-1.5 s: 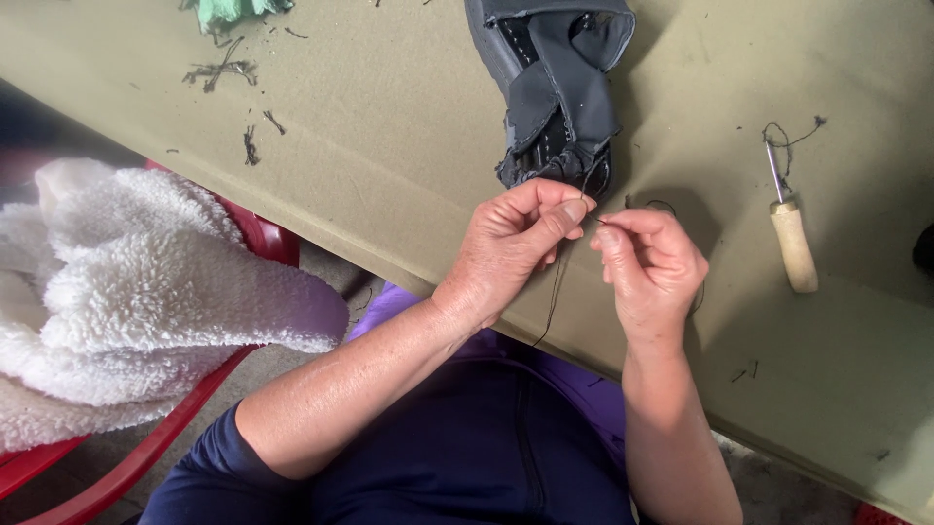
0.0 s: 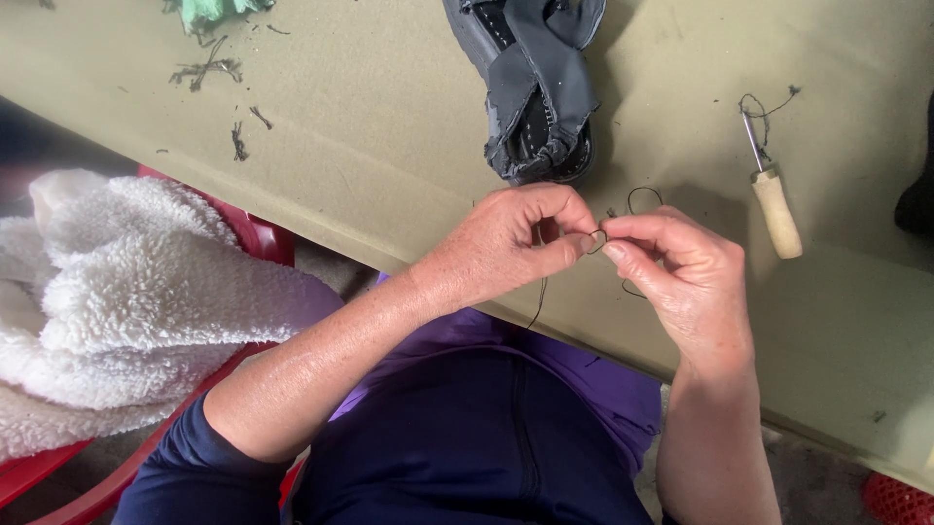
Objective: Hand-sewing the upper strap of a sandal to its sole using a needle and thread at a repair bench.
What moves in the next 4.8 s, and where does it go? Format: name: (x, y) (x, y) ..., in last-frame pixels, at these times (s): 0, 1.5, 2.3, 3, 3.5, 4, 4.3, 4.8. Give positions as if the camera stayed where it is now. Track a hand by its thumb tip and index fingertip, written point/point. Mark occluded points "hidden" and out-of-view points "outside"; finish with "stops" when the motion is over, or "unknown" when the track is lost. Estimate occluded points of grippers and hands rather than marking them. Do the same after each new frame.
black thread: (600, 238) (597, 223) (604, 228) (601, 240) (606, 229) (603, 218) (596, 214) (570, 197)
left hand: (583, 246)/(590, 248) (593, 219)/(593, 210) (589, 233)/(595, 231) (593, 243)/(596, 236) (598, 234)/(602, 223) (583, 236)/(592, 214) (577, 211)/(584, 204) (554, 194)/(554, 198)
right hand: (605, 247)/(607, 228) (589, 228)/(604, 218) (612, 222)/(614, 222) (601, 242)/(609, 240) (606, 233)/(611, 231) (604, 226)/(607, 220) (599, 222)/(603, 216) (578, 196)/(585, 188)

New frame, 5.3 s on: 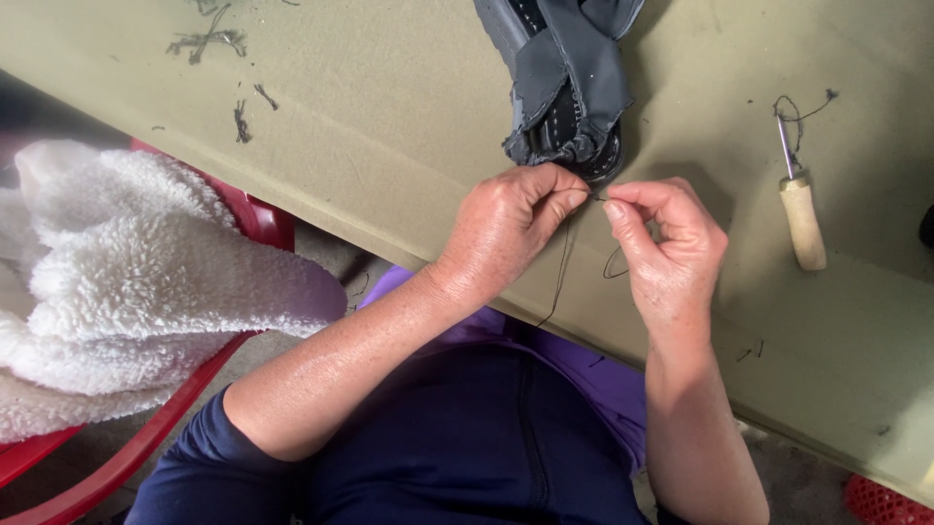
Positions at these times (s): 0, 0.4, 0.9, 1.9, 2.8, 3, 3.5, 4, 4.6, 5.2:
black thread: (597, 198) (598, 175) (591, 169) (591, 172) (593, 169) (593, 169) (591, 170) (589, 172) (599, 181) (591, 182)
left hand: (581, 189)/(581, 196) (580, 174)/(577, 176) (576, 171)/(575, 172) (577, 174)/(585, 171) (582, 172)/(581, 176) (583, 174)/(580, 178) (576, 175)/(583, 177) (579, 175)/(581, 178) (580, 168)/(580, 172) (576, 165)/(574, 176)
right hand: (607, 197)/(612, 189) (609, 175)/(612, 164) (598, 179)/(601, 168) (608, 166)/(608, 157) (608, 167)/(599, 171) (614, 164)/(604, 172) (604, 166)/(603, 174) (599, 175)/(596, 180) (626, 188)/(616, 180) (604, 178)/(604, 185)

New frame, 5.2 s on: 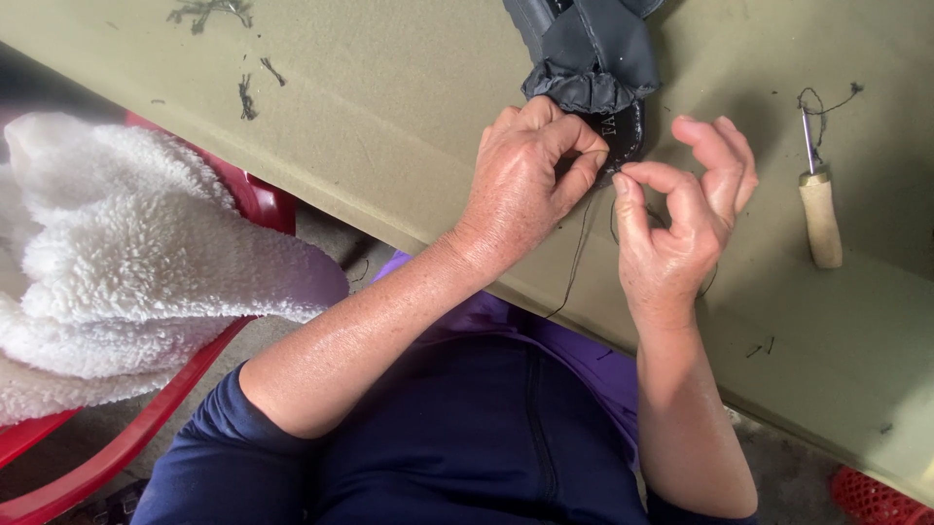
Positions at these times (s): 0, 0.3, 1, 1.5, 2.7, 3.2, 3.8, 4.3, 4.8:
black thread: (613, 171) (610, 174) (614, 174) (620, 170) (625, 179) (630, 176) (632, 176) (608, 175) (609, 175)
left hand: (598, 153)/(595, 163) (593, 154)/(591, 160) (564, 145)/(569, 148) (550, 139)/(549, 134) (562, 128)/(554, 142) (557, 124)/(554, 137) (557, 125)/(548, 140) (572, 146)/(553, 151) (566, 150)/(547, 157)
right hand: (628, 166)/(627, 174) (623, 175)/(622, 183) (636, 168)/(635, 176) (637, 164)/(636, 169) (641, 187)/(644, 200) (647, 186)/(651, 199) (648, 186)/(652, 202) (574, 171)/(610, 144) (612, 161)/(621, 159)

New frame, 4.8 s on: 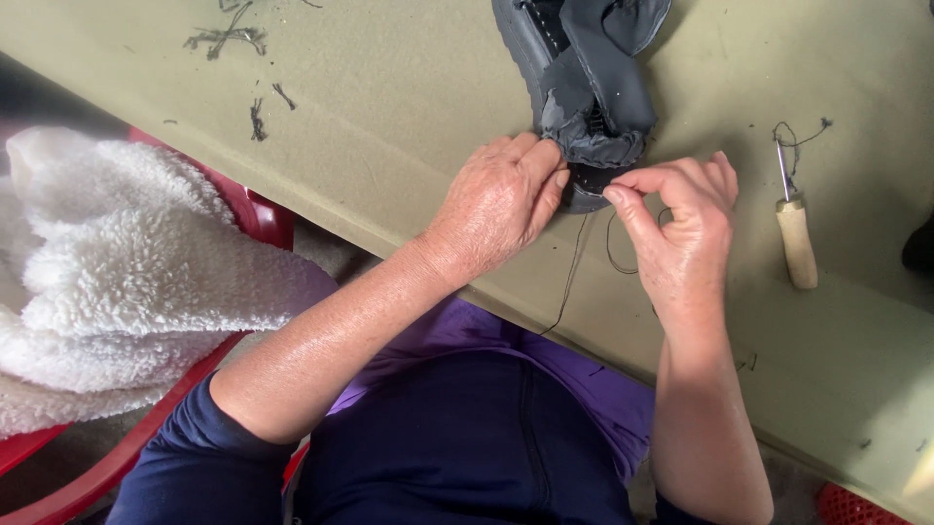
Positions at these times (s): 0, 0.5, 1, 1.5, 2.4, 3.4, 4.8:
left hand: (565, 175)/(547, 181) (563, 186)/(559, 187) (561, 185)/(560, 183) (564, 170)/(552, 186) (597, 180)/(586, 182) (594, 186)/(590, 187) (600, 177)/(597, 182)
right hand: (607, 186)/(616, 184) (622, 207)/(621, 201) (603, 193)/(611, 191) (616, 198)/(619, 197) (619, 193)/(619, 195) (647, 170)/(643, 158) (624, 162)/(614, 174)

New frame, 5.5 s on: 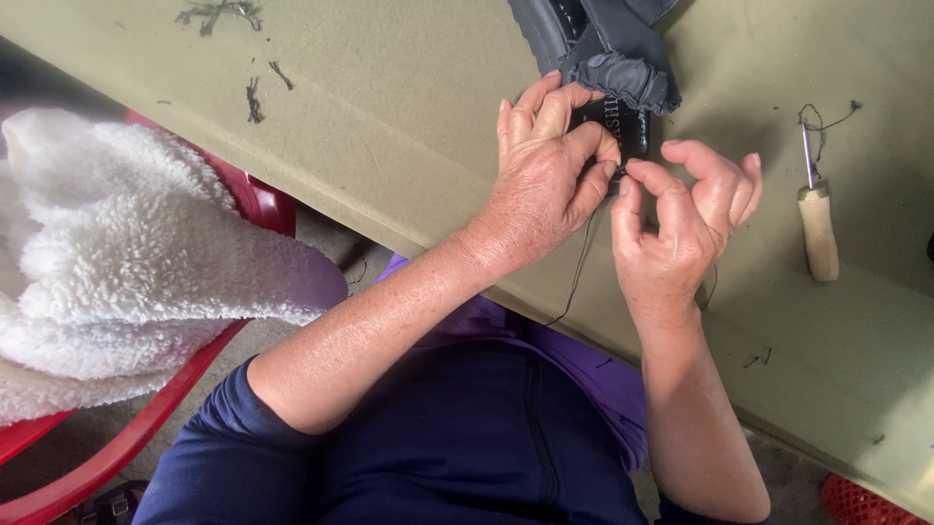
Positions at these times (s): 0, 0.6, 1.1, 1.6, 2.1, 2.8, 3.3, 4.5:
left hand: (606, 162)/(604, 172) (614, 157)/(603, 165) (605, 161)/(601, 171) (597, 141)/(598, 148) (598, 135)/(591, 146) (581, 108)/(575, 120) (563, 123)/(563, 141) (613, 310)/(613, 313)
right hand: (636, 167)/(627, 174) (639, 190)/(637, 186) (643, 183)/(636, 177) (632, 185)/(643, 172) (622, 162)/(624, 164) (641, 188)/(637, 188) (640, 172)/(641, 172) (642, 168)/(644, 172)

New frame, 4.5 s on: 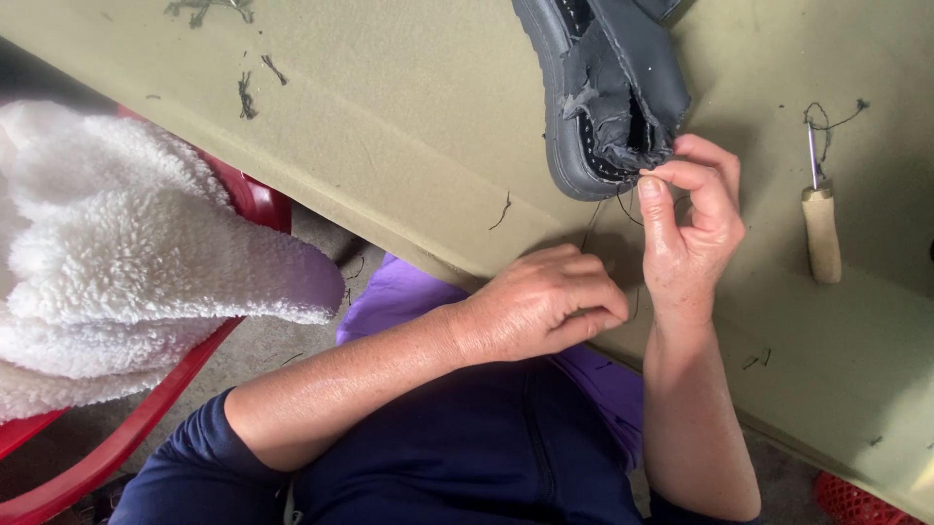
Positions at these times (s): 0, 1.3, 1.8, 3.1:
dark grey sandal: (607, 85) (630, 49) (581, 34) (544, 49)
black thread: (633, 184) (747, 265) stops
left hand: (617, 316)/(618, 319) (710, 51)/(652, 39) (560, 9)/(550, 44) (535, 31)/(531, 48)
right hand: (649, 172)/(651, 175) (866, 282)/(829, 267) (630, 168)/(624, 143) (555, 179)/(572, 172)

